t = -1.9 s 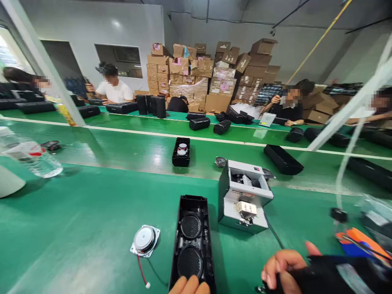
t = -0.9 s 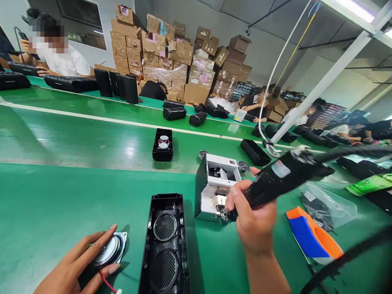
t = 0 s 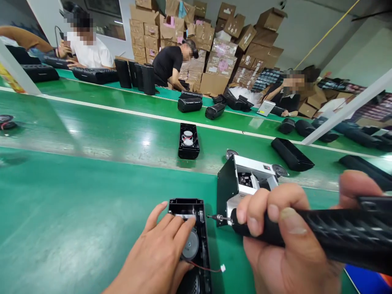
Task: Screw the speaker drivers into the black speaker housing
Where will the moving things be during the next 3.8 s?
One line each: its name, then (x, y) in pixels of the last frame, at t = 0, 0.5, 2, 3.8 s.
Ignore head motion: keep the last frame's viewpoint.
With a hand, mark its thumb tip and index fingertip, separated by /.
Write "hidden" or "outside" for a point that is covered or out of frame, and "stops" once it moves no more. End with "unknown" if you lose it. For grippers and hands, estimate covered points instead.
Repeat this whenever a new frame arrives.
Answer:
black electric screwdriver: (331, 233) (276, 191) (250, 194) (282, 264)
silver speaker driver with red wire: (187, 241) (188, 231) stops
left hand: (182, 250)/(198, 229) (177, 244)/(190, 224) (176, 237)/(187, 227) (186, 240)/(197, 220)
right hand: (276, 199)/(351, 176) (221, 185)/(247, 165) (198, 200)/(211, 183) (230, 237)/(260, 218)

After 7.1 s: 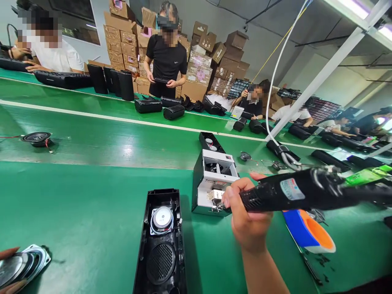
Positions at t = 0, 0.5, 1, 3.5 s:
black electric screwdriver: (285, 192) (264, 255) (233, 236) (296, 194)
silver speaker driver with red wire: (94, 282) (153, 291) (160, 263) (170, 249)
right hand: (228, 188)/(247, 177) (274, 244)/(295, 231) (210, 231)/(240, 204) (237, 183)/(263, 173)

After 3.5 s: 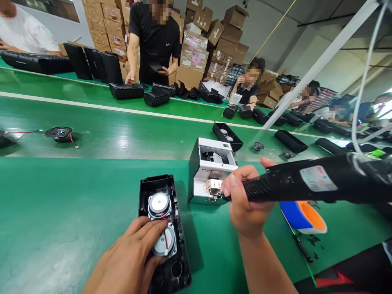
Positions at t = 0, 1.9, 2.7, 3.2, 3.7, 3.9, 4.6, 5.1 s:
black electric screwdriver: (300, 181) (244, 246) (308, 185) (290, 219) (240, 274) (237, 266) outside (311, 270)
black speaker housing: (163, 230) (163, 230) (146, 255) (135, 270) (135, 272) (135, 272) (135, 272) (144, 265)
silver speaker driver with red wire: (164, 241) (164, 241) (163, 249) (163, 253) (165, 254) (165, 254) (165, 254) (162, 246)
left hand: (149, 249)/(169, 226) (158, 251)/(174, 226) unknown
right hand: (234, 172)/(264, 159) (176, 245)/(191, 223) (236, 175)/(268, 160) (238, 201)/(271, 186) (207, 271)/(237, 244) (200, 270)/(233, 241) outside (221, 242)/(267, 211)

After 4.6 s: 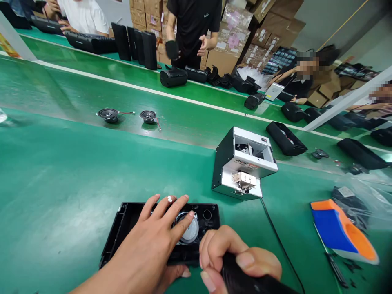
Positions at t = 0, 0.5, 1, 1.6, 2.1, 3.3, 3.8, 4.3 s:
black electric screwdriver: (251, 283) outside (390, 200) (315, 257) (275, 241) (266, 237) outside (390, 191)
black speaker housing: (160, 235) (168, 231) (177, 227) (183, 235) (189, 226) stops
silver speaker driver with red wire: hidden hidden (170, 247) (176, 255) (184, 244) stops
silver speaker driver with red wire: (186, 228) (185, 221) (183, 213) (184, 211) (189, 202) stops
right hand: (210, 273)/(221, 273) (270, 233)/(340, 217) (273, 171)/(321, 163) (275, 235)/(312, 236) (225, 225)/(262, 202) (199, 223)/(221, 211) (272, 205)/(315, 196) (270, 170)/(319, 159)

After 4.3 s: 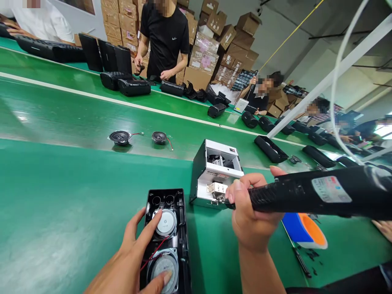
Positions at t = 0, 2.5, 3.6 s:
black electric screwdriver: (312, 193) (328, 202) (261, 284)
left hand: (153, 259)/(158, 212) (158, 244)/(158, 206) (165, 254)/(164, 203)
right hand: (234, 182)/(268, 169) (246, 180)/(285, 171) (218, 279)/(254, 253)

